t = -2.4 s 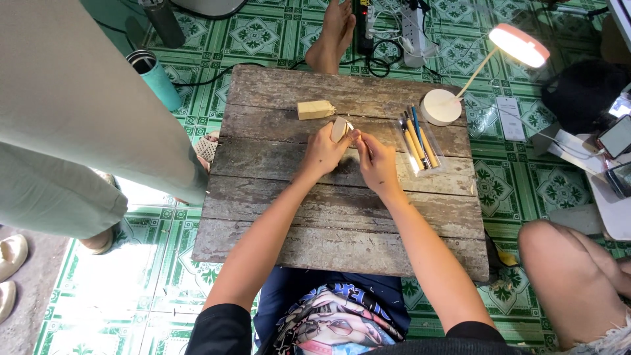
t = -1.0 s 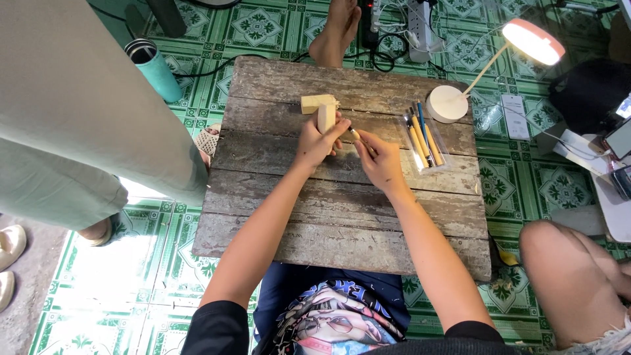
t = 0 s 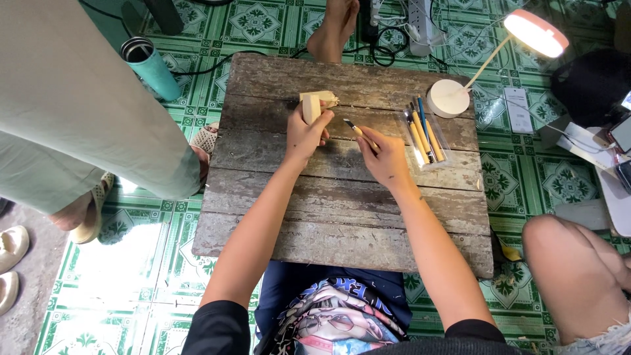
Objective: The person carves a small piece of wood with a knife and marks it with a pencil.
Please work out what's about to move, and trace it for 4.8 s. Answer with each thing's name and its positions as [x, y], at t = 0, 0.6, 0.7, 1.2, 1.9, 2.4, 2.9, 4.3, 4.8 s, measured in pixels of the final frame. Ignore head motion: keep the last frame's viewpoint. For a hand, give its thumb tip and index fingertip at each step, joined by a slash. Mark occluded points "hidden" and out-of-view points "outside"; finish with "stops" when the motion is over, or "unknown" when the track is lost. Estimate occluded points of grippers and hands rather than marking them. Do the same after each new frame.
small rectangular wood block: [312, 108] [333, 123] [339, 128] [343, 140] [337, 180] [337, 199] stops
wooden-handled pointed carving knife: [364, 137] [378, 124] [379, 126] [378, 136] [382, 161] [364, 213] [351, 203] [351, 186] [350, 199]
left hand: [330, 112]/[325, 107] [344, 134]/[327, 114] [346, 138]/[336, 121] [343, 148]/[343, 129] [328, 193]/[330, 179] [343, 214]/[327, 188] [345, 216]/[328, 181] stops
right hand: [359, 137]/[354, 131] [378, 126]/[376, 116] [378, 126]/[376, 118] [373, 138]/[374, 127] [378, 160]/[372, 156] [365, 224]/[356, 206] [360, 216]/[350, 199] [359, 199]/[350, 183] [357, 212]/[349, 195]

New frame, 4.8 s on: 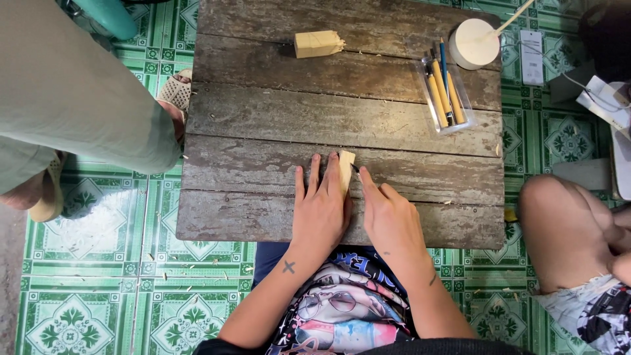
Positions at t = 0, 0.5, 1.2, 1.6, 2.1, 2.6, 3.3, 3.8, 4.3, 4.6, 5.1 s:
wooden-handled pointed carving knife: [361, 177] [357, 179] [355, 166] [354, 164] [354, 156] [357, 173] [363, 168] [351, 162] [350, 161] [360, 149] [392, 184]
left hand: [348, 197]/[335, 158] [348, 191]/[335, 159] [348, 193]/[335, 158] [345, 194]/[335, 159] [346, 196]/[334, 158] [346, 196]/[333, 157] [348, 197]/[333, 158] [346, 195]/[336, 156] [348, 195]/[334, 156] [351, 197]/[337, 157] [346, 217]/[348, 168]
right hand: [369, 192]/[359, 171] [366, 199]/[356, 172] [366, 185]/[356, 160] [361, 183]/[353, 159] [364, 173]/[355, 149] [366, 191]/[358, 167] [369, 188]/[363, 164] [362, 191]/[353, 159] [363, 190]/[351, 158] [373, 173]/[362, 144] [396, 200]/[387, 174]

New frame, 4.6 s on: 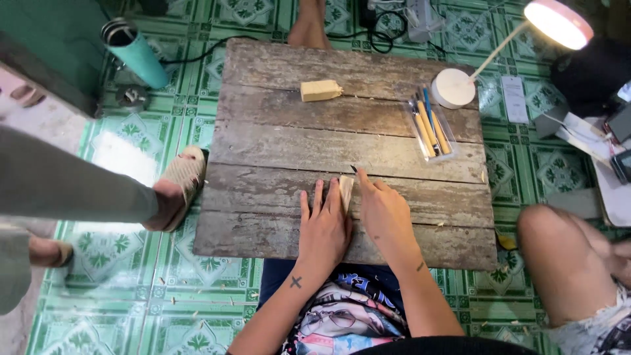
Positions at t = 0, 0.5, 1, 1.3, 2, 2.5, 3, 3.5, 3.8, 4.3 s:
small rectangular wood block: [345, 195] [343, 203] [358, 206] stops
wooden-handled pointed carving knife: [358, 176] [387, 206] [387, 203] [368, 202] [360, 200] [357, 194] [354, 189] [358, 198] stops
left hand: [351, 218]/[338, 181] [346, 236]/[347, 190] [364, 235]/[364, 204] [358, 236]/[372, 214] [357, 237]/[369, 222] stops
right hand: [370, 197]/[359, 172] [391, 220]/[383, 196] [395, 219]/[383, 195] [378, 225]/[370, 197] [371, 224]/[358, 198] [367, 225]/[357, 193] [365, 217]/[354, 187] [368, 223]/[356, 197] [371, 221]/[355, 197] [370, 230]/[355, 203]

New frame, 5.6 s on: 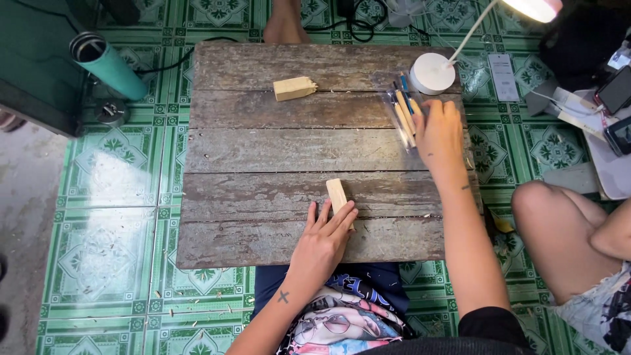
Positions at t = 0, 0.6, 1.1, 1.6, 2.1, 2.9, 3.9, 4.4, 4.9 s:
wooden-handled pointed carving knife: [415, 106] [426, 106] [427, 105] [424, 105] [416, 119] [321, 145] stops
blue pencil: [406, 97] [406, 97] [406, 97] [406, 97] [406, 97] [395, 108] [405, 107] stops
right hand: [414, 117]/[425, 109] [410, 125]/[418, 121] [416, 126]/[415, 122] [414, 126]/[414, 113] [415, 129]/[412, 115] [402, 130]/[406, 129] [408, 135]/[410, 132] [406, 140]/[410, 133] [407, 142]/[412, 139]

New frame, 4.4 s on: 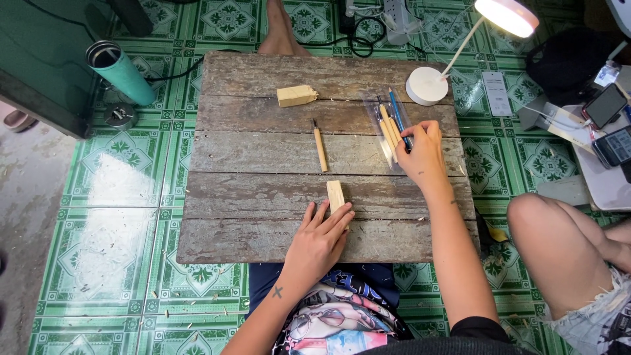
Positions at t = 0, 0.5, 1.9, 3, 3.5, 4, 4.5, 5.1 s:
wooden-handled flat chisel: hidden hidden [402, 132] [378, 182] [354, 207] [347, 209] [345, 208] [340, 203]
right hand: [401, 145]/[405, 138] [402, 147]/[407, 144] [409, 155]/[413, 155] [402, 187]/[388, 173] [367, 222]/[358, 206] [357, 227]/[349, 206] [355, 236]/[343, 205] [352, 234]/[343, 205]

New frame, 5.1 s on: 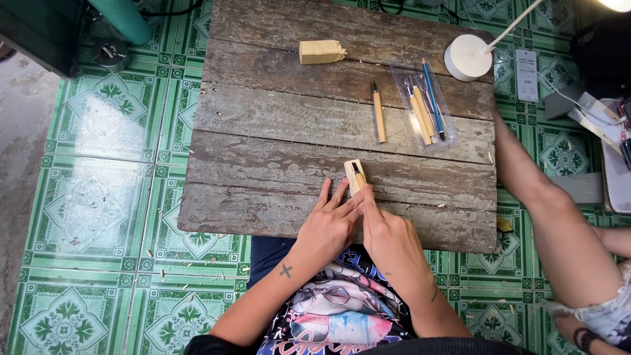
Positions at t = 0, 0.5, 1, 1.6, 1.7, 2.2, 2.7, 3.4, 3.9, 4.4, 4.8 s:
wooden-handled flat chisel: [362, 183] [362, 180] [367, 193] [359, 176] [359, 179] [359, 184] [442, 111] [434, 111] stops
wooden-handled carving gouge: [422, 115] [422, 115] [422, 115] [422, 115] [422, 115] [422, 115] [422, 115] [422, 115] [415, 99] [420, 102] [424, 118]
right hand: [371, 218]/[365, 186] [372, 211]/[365, 181] [374, 223]/[369, 193] [365, 209]/[361, 178] [368, 211]/[361, 181] [367, 213]/[363, 184] [450, 127]/[450, 113] [424, 120]/[435, 118] [421, 104]/[429, 99] [410, 103]/[418, 92] [424, 97]/[425, 87]

